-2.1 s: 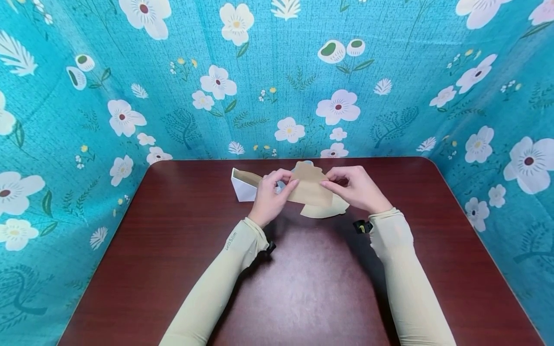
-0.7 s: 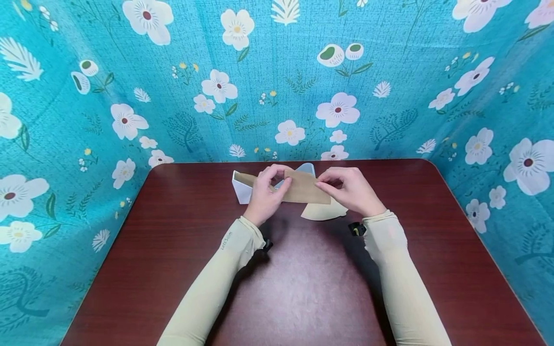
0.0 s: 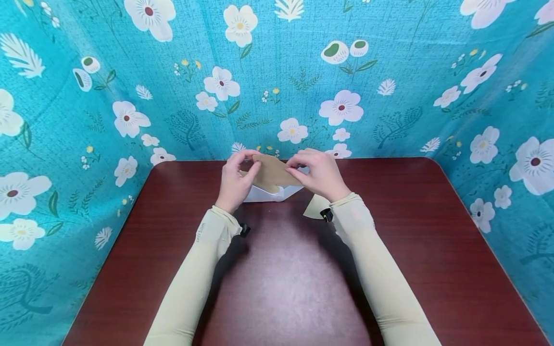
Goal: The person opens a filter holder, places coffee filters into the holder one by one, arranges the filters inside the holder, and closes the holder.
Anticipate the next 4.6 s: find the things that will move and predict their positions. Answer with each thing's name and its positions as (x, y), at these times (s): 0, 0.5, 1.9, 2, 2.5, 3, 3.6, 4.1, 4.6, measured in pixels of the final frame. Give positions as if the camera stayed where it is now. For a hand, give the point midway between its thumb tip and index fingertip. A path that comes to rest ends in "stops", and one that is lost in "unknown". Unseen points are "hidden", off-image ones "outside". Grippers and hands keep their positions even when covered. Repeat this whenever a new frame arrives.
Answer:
brown paper coffee filter: (271, 173) (260, 171) (253, 177) (253, 177) (253, 178) (253, 179) (252, 179) (254, 181) (260, 182)
left hand: (266, 158) (253, 158) (245, 160) (245, 161) (246, 163) (246, 166) (247, 168) (248, 169) (274, 171)
right hand: (290, 169) (277, 166) (265, 173) (265, 173) (263, 175) (262, 177) (262, 177) (265, 176) (313, 156)

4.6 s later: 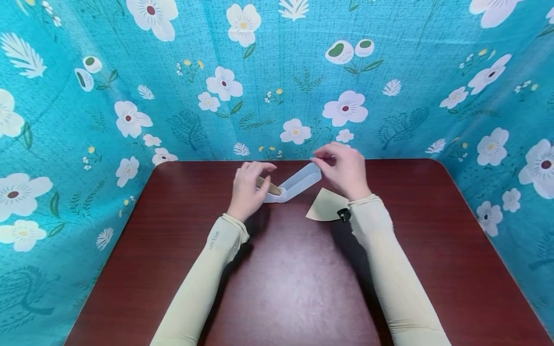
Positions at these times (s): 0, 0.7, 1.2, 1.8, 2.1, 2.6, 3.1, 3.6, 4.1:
left hand: (277, 173) (321, 223) (319, 227) (317, 215) (318, 206) (316, 205) (314, 200) (311, 196) (314, 189)
right hand: (316, 157) (345, 184) (344, 200) (346, 198) (345, 200) (346, 195) (344, 192) (343, 193) (338, 195)

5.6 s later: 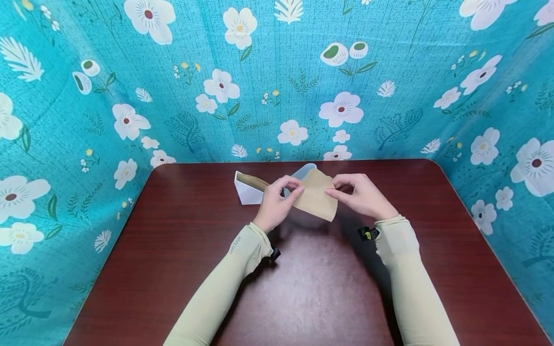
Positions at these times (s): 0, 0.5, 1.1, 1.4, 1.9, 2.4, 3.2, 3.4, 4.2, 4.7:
brown paper coffee filter: (315, 195) (315, 196) (317, 196) (311, 192) (277, 178) (260, 175) (253, 176) (254, 178) (253, 183) (253, 184)
left hand: (308, 186) (307, 186) (306, 188) (300, 184) (271, 169) (252, 165) (245, 163) (245, 165) (247, 170) (248, 174)
right hand: (332, 194) (331, 195) (330, 192) (325, 187) (296, 175) (275, 169) (263, 171) (263, 174) (261, 178) (262, 182)

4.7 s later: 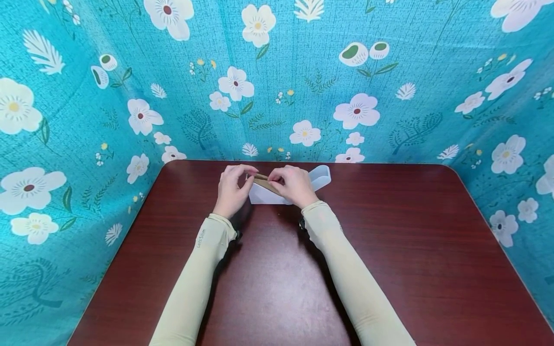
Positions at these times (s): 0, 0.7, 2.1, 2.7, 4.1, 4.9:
left hand: (259, 173) (258, 174) (262, 183) (262, 183) (262, 182) (268, 183)
right hand: (273, 182) (280, 177) (323, 173) (311, 169) (272, 169) (265, 173)

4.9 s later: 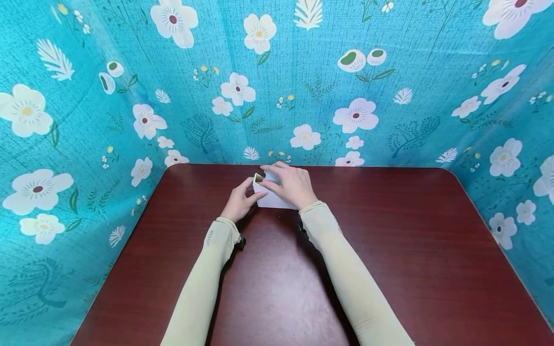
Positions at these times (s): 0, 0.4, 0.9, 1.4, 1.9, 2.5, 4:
white filter holder with translucent lid: (273, 198) (275, 199) (274, 198) (273, 199) (272, 199) (278, 192) (297, 194)
left hand: (269, 186) (273, 187) (273, 188) (272, 187) (272, 188) (273, 188) (292, 192)
right hand: (265, 175) (266, 177) (264, 177) (263, 178) (262, 180) (283, 183) (314, 194)

